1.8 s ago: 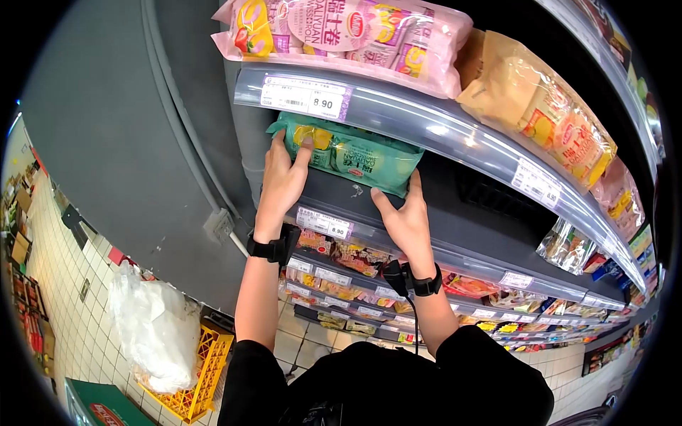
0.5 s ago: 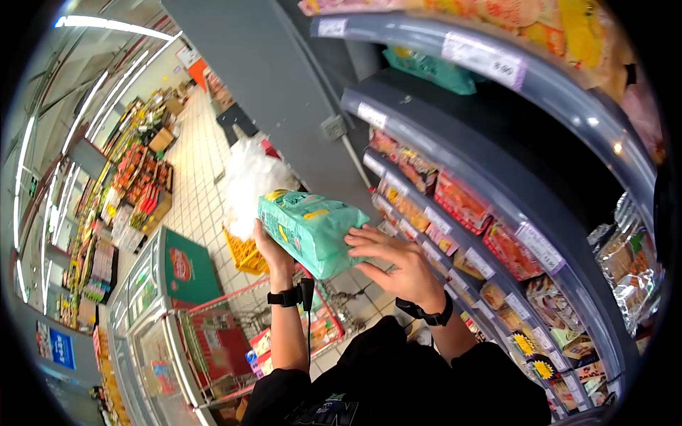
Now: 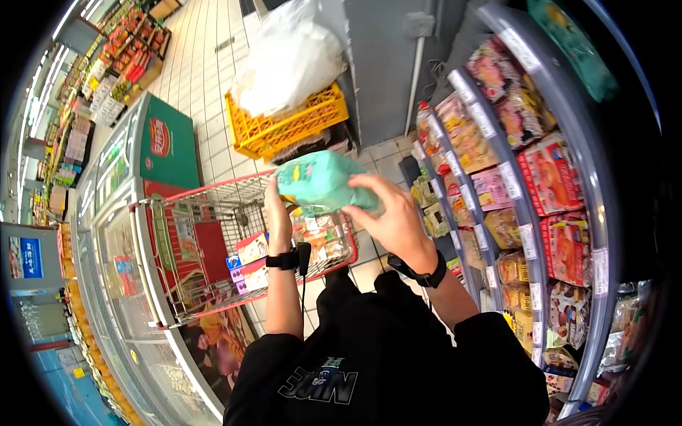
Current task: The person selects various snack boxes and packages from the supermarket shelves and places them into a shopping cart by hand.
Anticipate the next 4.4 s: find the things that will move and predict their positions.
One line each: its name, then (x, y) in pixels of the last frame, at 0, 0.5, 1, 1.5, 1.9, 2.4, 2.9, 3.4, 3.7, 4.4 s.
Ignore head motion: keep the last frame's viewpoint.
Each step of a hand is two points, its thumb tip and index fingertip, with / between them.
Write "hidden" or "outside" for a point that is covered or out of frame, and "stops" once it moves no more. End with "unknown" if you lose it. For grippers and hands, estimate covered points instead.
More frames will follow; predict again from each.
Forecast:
green snack cake package: (323, 183) (287, 187) (295, 184) (298, 182) (290, 184) (272, 177) (276, 181) (276, 183) (276, 188) (278, 176)
small mint green pouch: hidden hidden hidden (265, 192) (264, 195) (263, 200) (266, 205) (253, 202) (232, 203) hidden
left hand: (270, 177)/(284, 174) (278, 182)/(273, 194) (285, 184)/(276, 193) (291, 175)/(283, 181) (283, 178)/(280, 184) (267, 184)/(273, 180) (275, 209)/(276, 203) (240, 199)/(242, 196) (223, 198)/(224, 195) (294, 180)/(298, 174)
right hand: (352, 204)/(355, 180) (294, 184)/(308, 168) (301, 181)/(319, 175) (300, 182)/(322, 179) (282, 185)/(304, 176) (266, 180)/(287, 163) (279, 187)/(294, 181) (283, 192)/(300, 178) (290, 189)/(300, 180) (302, 184)/(308, 181)

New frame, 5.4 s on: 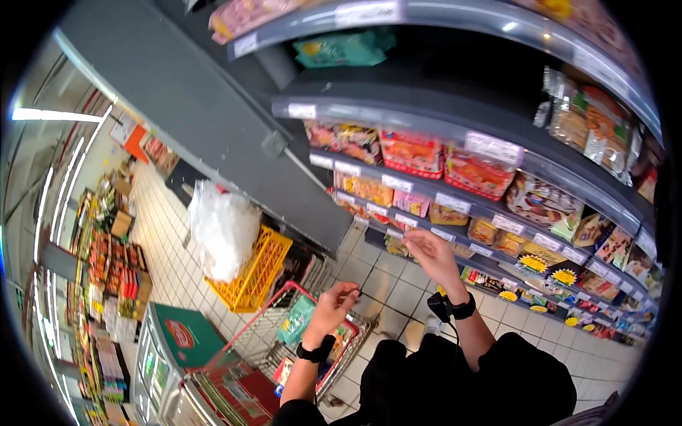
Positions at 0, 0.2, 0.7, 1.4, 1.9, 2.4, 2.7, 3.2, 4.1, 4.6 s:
bright pink Swiss roll package: (250, 15) (250, 15) (250, 15) (250, 15) (250, 15) (250, 15) (241, 6) (257, 3) (205, 108) (263, 207)
left hand: (356, 291)/(357, 285) (383, 273)/(383, 267) (380, 208)/(383, 204) (362, 148)/(366, 149) (325, 69)/(332, 63) (230, 30)/(217, 26) (214, 33)/(203, 35) (213, 29)/(219, 26) (142, 146)/(150, 122) (197, 247)/(195, 232)
right hand: (409, 241)/(405, 233) (455, 228)/(451, 220) (452, 180)/(451, 170) (443, 133)/(444, 125) (449, 73)/(456, 48) (268, 15)/outside (230, 16)/outside (236, 29)/outside (247, 116)/(255, 82) (343, 184)/(338, 184)

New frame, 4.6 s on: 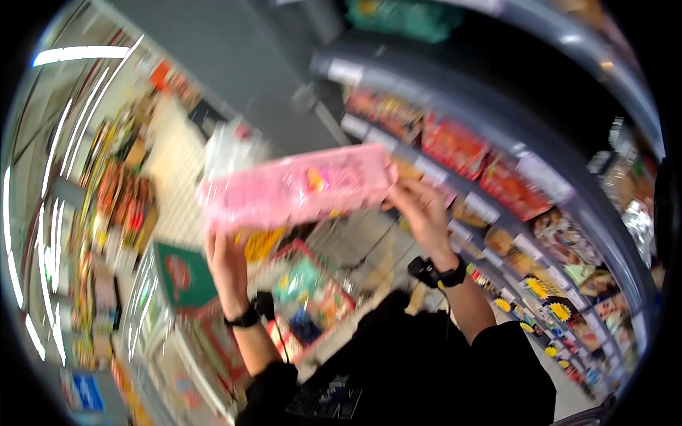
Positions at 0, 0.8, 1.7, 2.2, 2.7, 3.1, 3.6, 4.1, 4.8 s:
bright pink Swiss roll package: (296, 190) (310, 316) (339, 312) (329, 303) stops
left hand: (222, 230)/(220, 213) (264, 336)/(274, 337) (300, 322)/(311, 320) (302, 314)/(308, 316) (286, 297)/(295, 294) (329, 248)/(337, 246) (442, 183)/(444, 186) (427, 6)/outside outside
right hand: (391, 187)/(384, 183) (346, 281)/(353, 293) (309, 309)/(319, 307) (304, 302)/(311, 294) (290, 283)/(296, 281) (373, 247)/(372, 241) (527, 218)/(525, 195) (580, 94)/(586, 56) unknown

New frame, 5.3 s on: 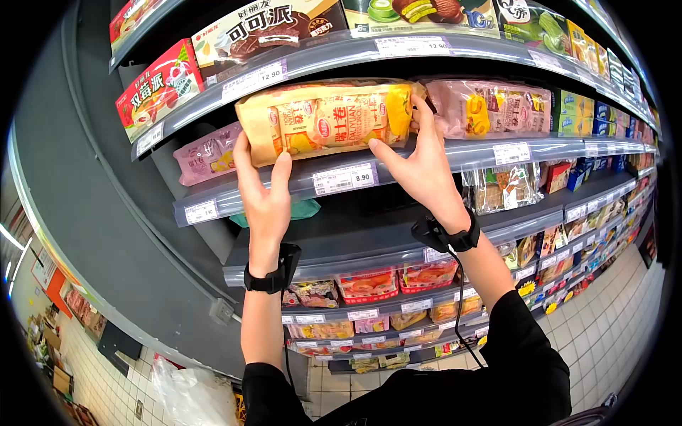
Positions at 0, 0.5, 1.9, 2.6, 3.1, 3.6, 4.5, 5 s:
yellow Swiss roll package: (328, 119) (301, 178) (356, 414) outside outside outside stops
left hand: (283, 152)/(255, 126) (241, 275)/(209, 238) outside outside outside outside (381, 407)/(383, 403) (473, 280)/(469, 278)
right hand: (378, 142)/(418, 96) (362, 197)/(406, 138) (415, 391)/(402, 370) outside outside outside (455, 336)/(446, 334) (556, 213)/(550, 204)

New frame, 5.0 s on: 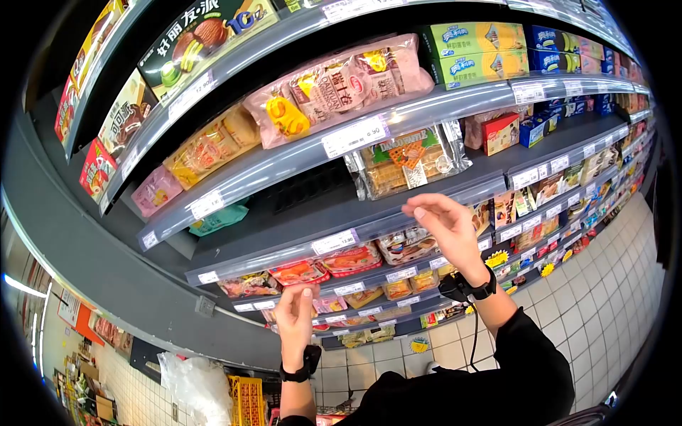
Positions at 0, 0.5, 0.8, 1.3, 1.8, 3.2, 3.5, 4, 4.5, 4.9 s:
dusty pink Swiss roll package: (339, 89) (339, 89) (337, 93) (332, 90) (309, 116) outside outside outside outside outside
left hand: (307, 288)/(310, 284) (266, 167)/(259, 150) (282, 136)/(250, 122) (274, 126)/(252, 116) (231, 185)/(198, 162) outside outside outside outside outside
right hand: (418, 211)/(410, 199) (431, 103)/(435, 77) (395, 82)/(424, 59) (385, 70)/(390, 66) (427, 102)/(408, 79) outside outside outside outside outside

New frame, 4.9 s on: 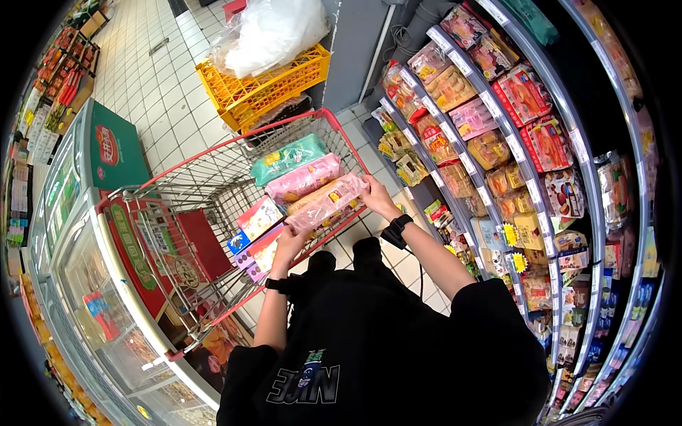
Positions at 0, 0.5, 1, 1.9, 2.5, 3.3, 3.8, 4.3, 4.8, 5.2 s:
yellow Swiss roll package: (309, 197) (309, 197) (334, 185) (334, 181) (320, 183) (313, 189) (320, 187) stops
dusty pink Swiss roll package: (326, 204) (333, 207) (335, 207) (336, 206) (330, 207) (340, 205) (332, 220) stops
red and cream snack box: (259, 217) (259, 217) (259, 217) (259, 217) (259, 217) (259, 217) (259, 217) (259, 217) (259, 217) (237, 191)
left hand: (308, 226)/(301, 223) (317, 221)/(312, 224) (321, 180)/(315, 179) (327, 181)/(323, 175) (307, 169)/(303, 166) (322, 198)/(321, 183) (320, 196)/(314, 192) (257, 230)/(246, 232) (214, 198)/(214, 202) (224, 195)/(220, 199)
right hand: (360, 186)/(363, 174) (363, 188)/(364, 181) (368, 186)/(367, 181) (335, 196)/(328, 184) (334, 200)/(326, 187) (340, 202)/(344, 188) (341, 211)/(344, 210) (314, 207)/(317, 203) (233, 177)/(241, 179) (228, 184)/(239, 186)

